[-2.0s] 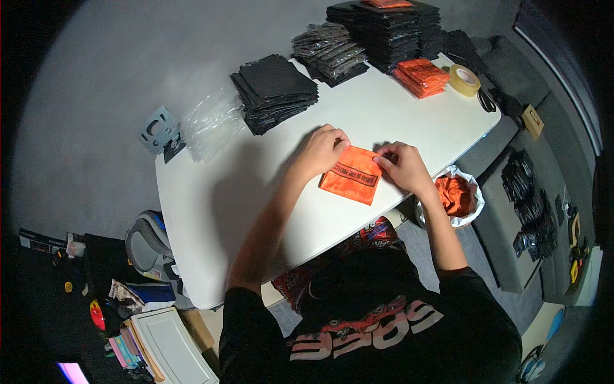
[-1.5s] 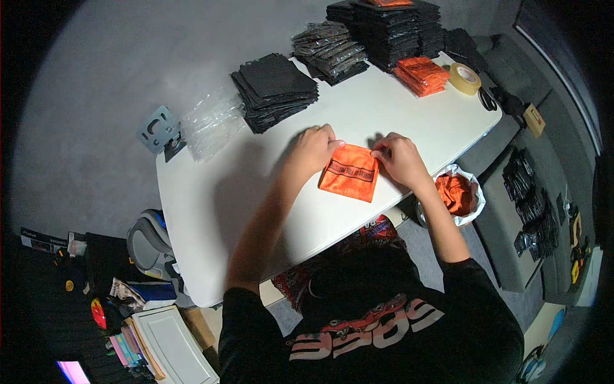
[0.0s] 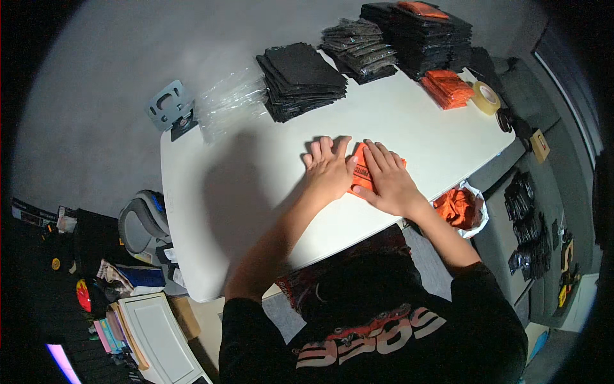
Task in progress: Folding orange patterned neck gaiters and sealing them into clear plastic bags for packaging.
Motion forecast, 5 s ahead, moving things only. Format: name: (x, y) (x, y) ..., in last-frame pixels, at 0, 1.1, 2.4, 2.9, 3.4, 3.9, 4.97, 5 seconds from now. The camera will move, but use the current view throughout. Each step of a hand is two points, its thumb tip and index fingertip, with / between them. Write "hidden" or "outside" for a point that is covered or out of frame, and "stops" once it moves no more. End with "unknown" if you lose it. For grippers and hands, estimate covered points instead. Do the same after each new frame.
orange patterned neck gaiter: (365, 170) (391, 125) stops
clear plastic bag: hidden hidden (263, 60) (320, 165) (312, 184) (339, 185) stops
left hand: (352, 161)/(346, 139) (299, 127)/(299, 118) (196, 56)/(223, 41) (284, 151)/(281, 139) (294, 162)/(291, 161) (298, 170)/(299, 161) (295, 171)/(294, 172) (295, 171)/(294, 173)
right hand: (356, 189)/(369, 147) (363, 126)/(378, 105) (362, 131)/(376, 110) (364, 128)/(379, 106) (336, 170)/(333, 165) (321, 167)/(316, 166) (307, 165)/(316, 160) (307, 165)/(316, 159)

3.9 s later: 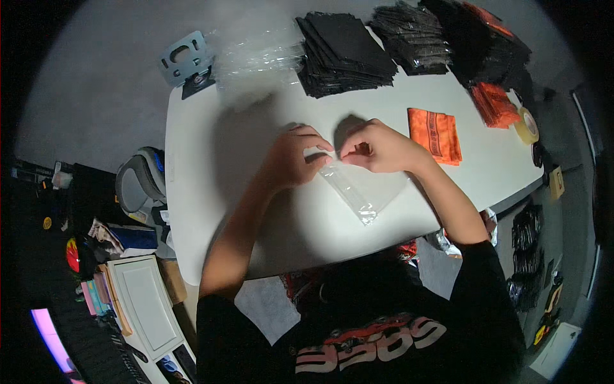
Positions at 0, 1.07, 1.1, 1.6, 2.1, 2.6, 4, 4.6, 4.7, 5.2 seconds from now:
clear plastic bag: (367, 184) (364, 186) (364, 186) (363, 179) (364, 179) (367, 181) (363, 179) (362, 159) (358, 161) (342, 177)
left hand: (324, 158)/(326, 147) (321, 160)/(319, 160) (321, 159)/(319, 161) (330, 174)/(329, 160) (335, 170)/(329, 168) (351, 191)/(356, 175) (330, 190)/(330, 186) (325, 157)/(323, 152) (319, 152)/(318, 150) (355, 139)/(353, 135)
right hand: (352, 160)/(346, 158) (335, 154)/(345, 149) (335, 154)/(346, 149) (335, 146)/(344, 141) (334, 142)/(344, 137) (332, 138)/(340, 135) (330, 136)/(340, 133) (336, 126)/(359, 135) (332, 143)/(348, 153) (361, 118)/(362, 127)

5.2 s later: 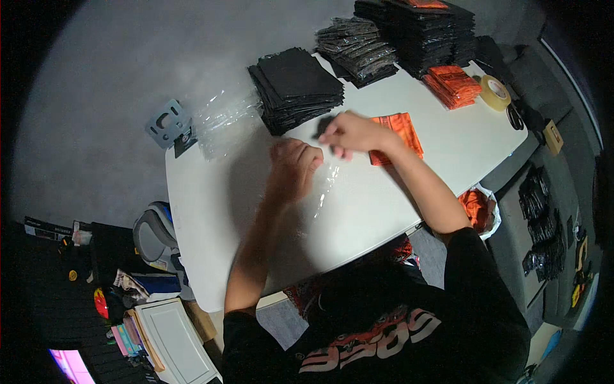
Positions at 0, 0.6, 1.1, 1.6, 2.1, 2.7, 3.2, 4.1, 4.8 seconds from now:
orange patterned neck gaiter: (398, 135) (395, 138) (394, 135) (393, 155) (394, 147) (390, 147) (375, 128) (391, 138) (326, 139)
clear plastic bag: (305, 197) (291, 202) stops
left hand: (322, 161)/(320, 158) (363, 164)/(367, 155) (378, 158)/(373, 155) (383, 184)/(381, 172) (382, 141)/(380, 135) (380, 143)/(368, 138) (370, 129)/(357, 122) (384, 171)/(382, 154) (337, 148)/(306, 120)
right hand: (326, 141)/(330, 148) (419, 140)/(418, 135) (416, 162)/(419, 151) (416, 179)/(416, 170) (415, 146)/(409, 136) (406, 132)/(411, 132) (394, 116)/(399, 117) (385, 134)/(388, 112) (332, 153)/(319, 133)

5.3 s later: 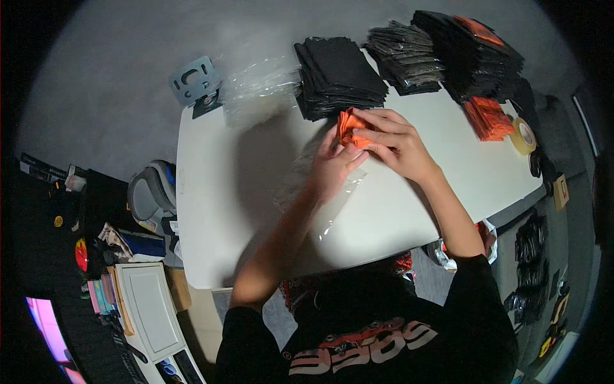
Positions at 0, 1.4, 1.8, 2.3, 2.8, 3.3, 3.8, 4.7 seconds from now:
orange patterned neck gaiter: (354, 130) (395, 191) (391, 188) (390, 196) (390, 205) (390, 194) (383, 193) (361, 151)
left hand: (351, 141)/(347, 122) (379, 218)/(384, 203) (383, 227)/(381, 200) (367, 219)/(374, 206) (367, 229)/(377, 210) (373, 196)/(370, 180) (370, 191)/(357, 182) (344, 131)/(346, 129)
right hand: (368, 147)/(356, 132) (399, 227)/(396, 213) (397, 210)/(397, 198) (414, 217)/(408, 199) (416, 221)/(409, 210) (411, 191)/(409, 179) (404, 189)/(402, 169) (341, 156)/(346, 143)

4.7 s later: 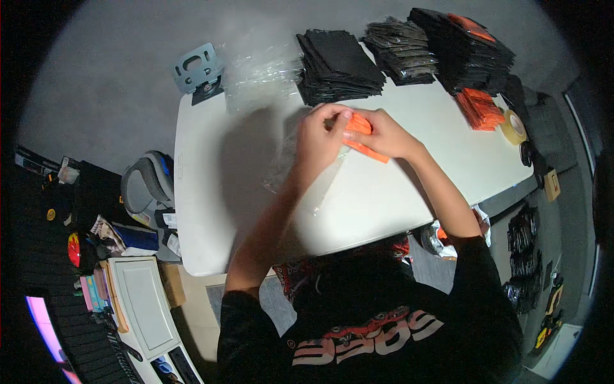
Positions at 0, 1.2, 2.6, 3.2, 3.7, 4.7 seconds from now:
orange patterned neck gaiter: (362, 134) (370, 138) (352, 149) (343, 147) (348, 146) (340, 147)
clear plastic bag: (305, 175) (324, 133) (328, 129) (320, 128) (309, 132) (321, 135)
left hand: (346, 115)/(347, 113) (329, 133)/(329, 130) (343, 144)/(351, 137) (331, 124)/(334, 124) (340, 132)/(346, 130) (335, 139)/(330, 120)
right hand: (343, 138)/(346, 127) (352, 126)/(353, 136) (337, 158)/(336, 142) (344, 150)/(332, 134) (335, 149)/(330, 142) (355, 169)/(366, 143)

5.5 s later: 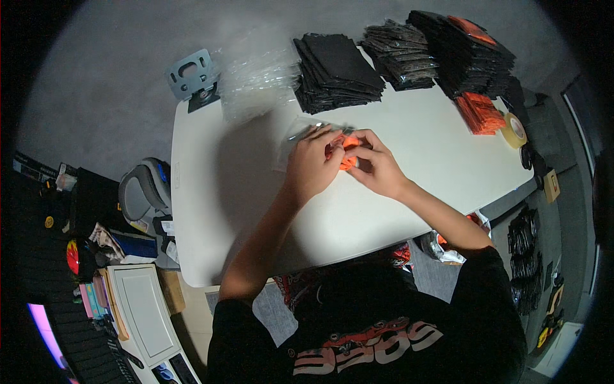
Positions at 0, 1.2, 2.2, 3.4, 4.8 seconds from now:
orange patterned neck gaiter: (345, 152) (342, 146) (340, 153) hidden (322, 178)
clear plastic bag: (311, 140) (304, 139) (306, 141) (301, 143) (304, 152)
left hand: (334, 145)/(337, 131) (335, 141)/(332, 139) (344, 137)/(337, 135) (350, 156)/(359, 146) (336, 146)/(345, 132)
right hand: (349, 169)/(345, 156) (346, 171)/(343, 160) (338, 177)/(335, 158) (331, 180)/(326, 168) (316, 190)/(305, 157)

